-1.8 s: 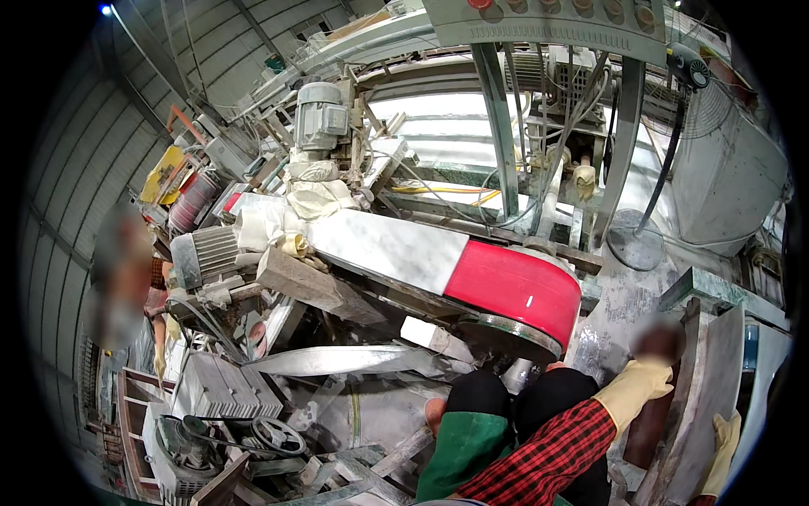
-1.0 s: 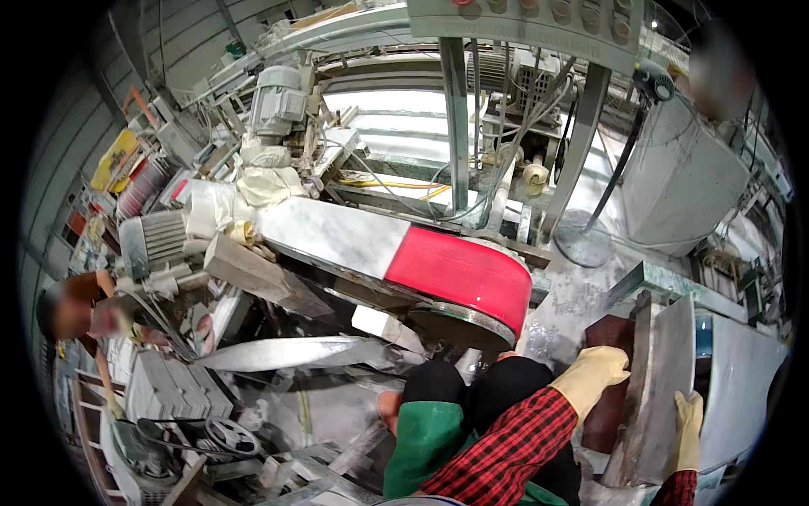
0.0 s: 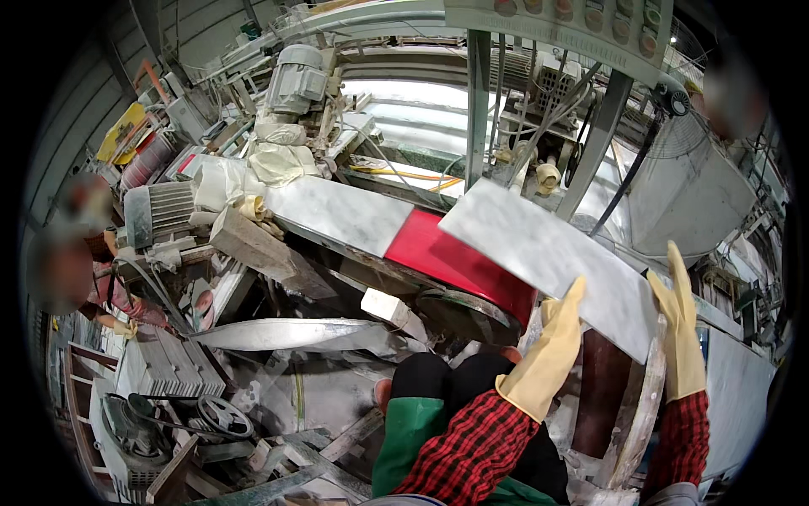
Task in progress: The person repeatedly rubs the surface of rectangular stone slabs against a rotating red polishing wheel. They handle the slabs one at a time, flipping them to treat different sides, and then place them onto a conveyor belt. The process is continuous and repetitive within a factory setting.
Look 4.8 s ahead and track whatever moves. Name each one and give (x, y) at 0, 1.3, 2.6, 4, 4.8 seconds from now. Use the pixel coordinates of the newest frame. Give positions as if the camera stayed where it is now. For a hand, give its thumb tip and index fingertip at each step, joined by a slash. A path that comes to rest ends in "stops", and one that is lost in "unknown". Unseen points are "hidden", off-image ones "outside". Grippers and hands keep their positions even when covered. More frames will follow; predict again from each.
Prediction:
rectangular grey-white marble slab: (554, 262) (490, 268) (540, 272) (595, 240) (595, 240)
rectangular grey-white marble slab: hidden (725, 405) (725, 405) (717, 375) (717, 377)
left hand: (583, 278)/(578, 274) (540, 286)/(538, 294) (544, 295)/(535, 302) (614, 356)/(606, 353) (614, 369)/(605, 363)
right hand: (654, 274)/(667, 246) (569, 283)/(566, 280) (581, 302)/(569, 300) (680, 402)/(704, 390) (673, 395)/(695, 385)

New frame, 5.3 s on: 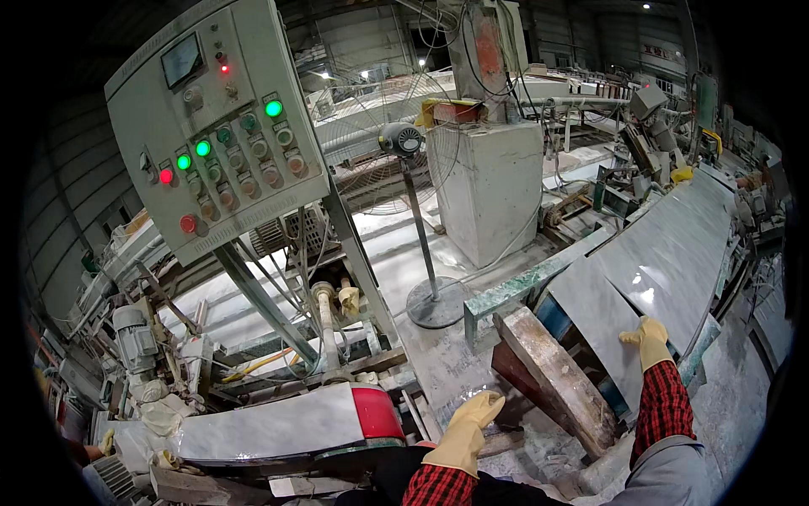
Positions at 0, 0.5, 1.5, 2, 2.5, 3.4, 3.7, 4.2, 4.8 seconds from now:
rectangular grey-white marble slab: (600, 329) (598, 342) (573, 360) (574, 353) stops
left hand: (506, 398)/(500, 394) (510, 396)/(501, 392) (508, 392)/(503, 389) (465, 380)/(459, 377) (485, 400)/(479, 391) stops
right hand: (628, 338)/(647, 324) (621, 341)/(636, 327) (590, 377)/(600, 368) stops

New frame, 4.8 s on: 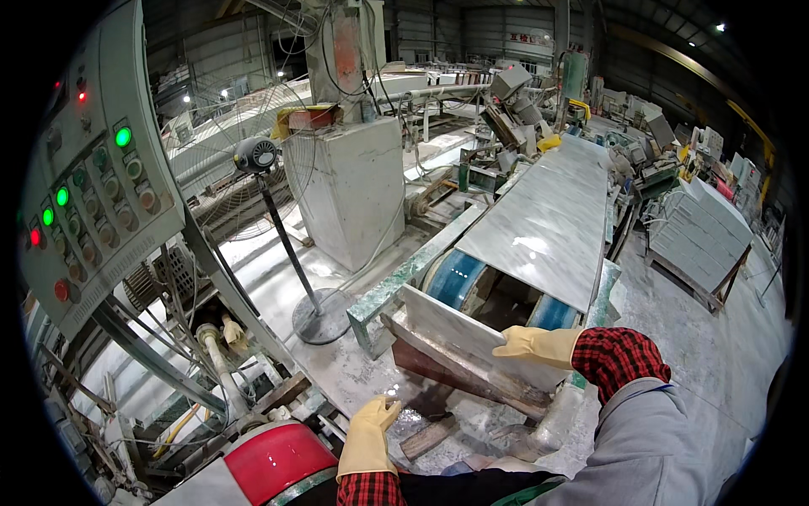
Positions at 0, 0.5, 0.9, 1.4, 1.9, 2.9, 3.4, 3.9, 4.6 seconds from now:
rectangular grey-white marble slab: (471, 336) (471, 336) (469, 337) (470, 337) (460, 344) (277, 446) (247, 467) (244, 496) (239, 503)
left hand: (398, 405)/(393, 398) (402, 403)/(396, 398) (400, 404)/(393, 399) (400, 404)/(395, 400) (400, 404)/(394, 400) (363, 399)/(360, 375) (305, 417)/(311, 413) (273, 450)/(277, 438) (322, 431)/(319, 429)
right hand: (495, 354)/(504, 345) (495, 354)/(504, 344) (494, 354)/(502, 345) (494, 354)/(502, 344) (494, 353)/(495, 342) (393, 364)/(391, 361) (359, 342)/(358, 315) (320, 380)/(319, 381) (311, 396)/(313, 394)

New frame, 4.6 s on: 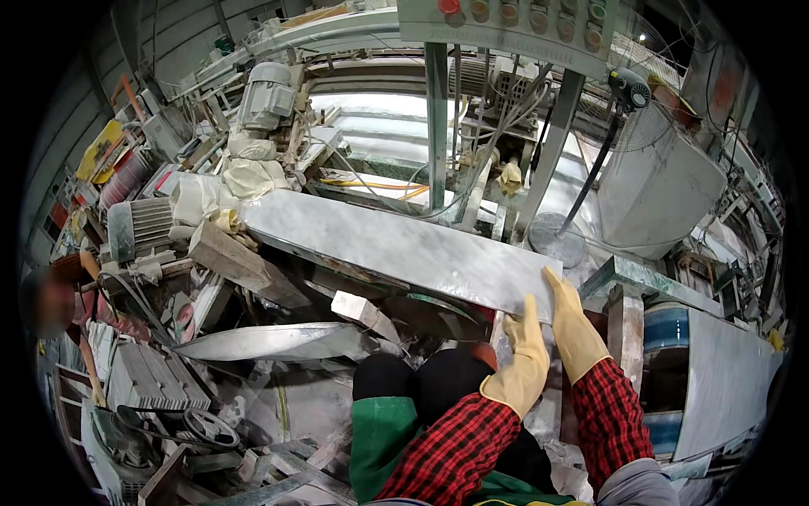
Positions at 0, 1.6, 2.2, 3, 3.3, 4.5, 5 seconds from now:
rectangular grey-white marble slab: (451, 262) (442, 254) (454, 256) (434, 245) stops
rectangular grey-white marble slab: hidden (705, 382) (705, 382) (705, 382) (705, 382) (687, 372) (687, 372)
left hand: (527, 297)/(517, 294) (544, 303)/(527, 292) (496, 289)/(503, 288) (524, 293)/(530, 293) (547, 299)/(545, 298) (595, 328)/(588, 324) (594, 334)/(585, 329)
right hand: (548, 271)/(543, 271) (521, 408)/(521, 408) (502, 405)/(499, 409) (502, 406)/(499, 410) (516, 397)/(518, 401) (674, 385)/(687, 374) (684, 383)/(702, 381)

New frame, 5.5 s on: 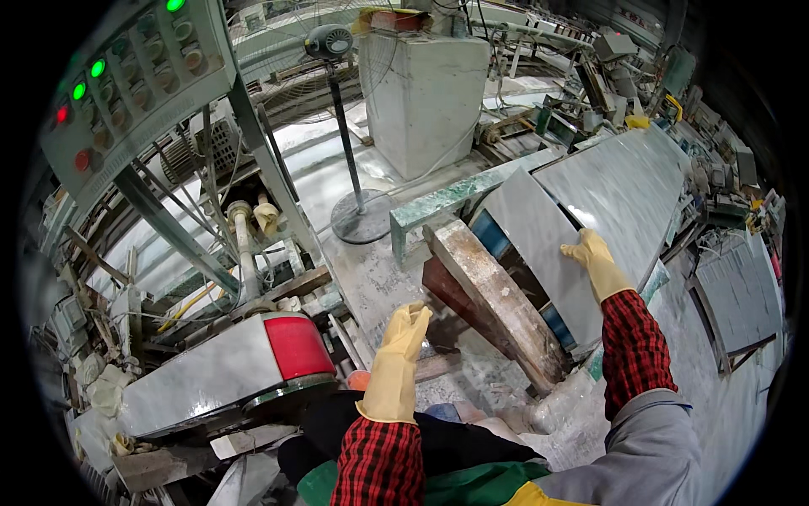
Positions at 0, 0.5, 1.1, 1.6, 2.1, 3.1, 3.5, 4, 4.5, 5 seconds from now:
rectangular grey-white marble slab: (547, 253) (514, 276) (500, 284) (496, 281) (489, 284) (496, 277) stops
left hand: (427, 311)/(420, 305) (416, 315)/(410, 308) (430, 300)/(424, 294) (424, 304)/(419, 303) (434, 316)/(427, 314) stops
right hand: (565, 253)/(580, 238) (528, 262)/(545, 258) (527, 288)/(525, 280) (528, 287)/(530, 278) (518, 287)/(520, 276) (518, 287)/(529, 282) stops

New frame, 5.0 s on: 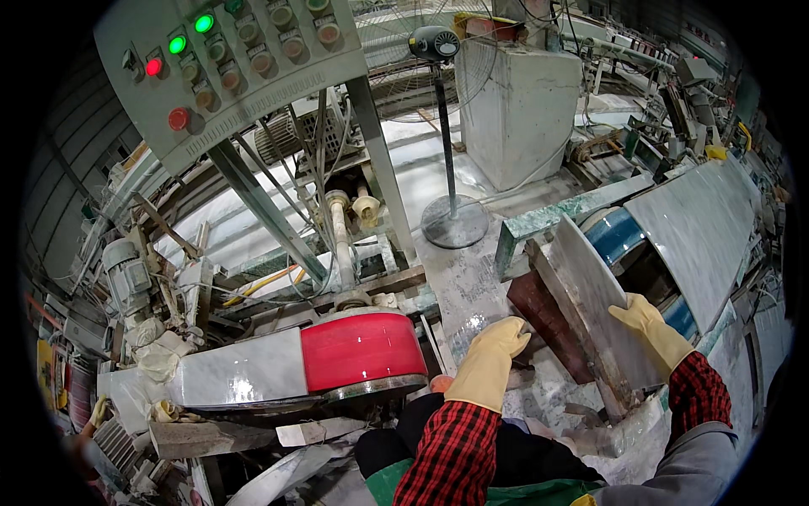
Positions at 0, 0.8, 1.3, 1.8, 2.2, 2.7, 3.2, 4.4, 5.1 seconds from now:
rectangular grey-white marble slab: (600, 299) (599, 300) (600, 300) (599, 300) (599, 300) (599, 301) (601, 302) (364, 331) (340, 348)
left hand: (524, 338)/(517, 328) (524, 338)/(519, 329) (524, 339)/(519, 329) (525, 339)/(520, 329) (526, 339)/(519, 328) (527, 339)/(521, 327) (526, 339)/(520, 327) (397, 337)/(413, 332) (382, 350)/(385, 345)
right hand: (612, 311)/(619, 306) (611, 311)/(619, 304) (612, 310)/(620, 305) (612, 311)/(621, 304) (612, 311)/(619, 304) (612, 310)/(620, 304) (613, 310)/(620, 305) (469, 270)/(467, 227) (440, 309)/(438, 301)

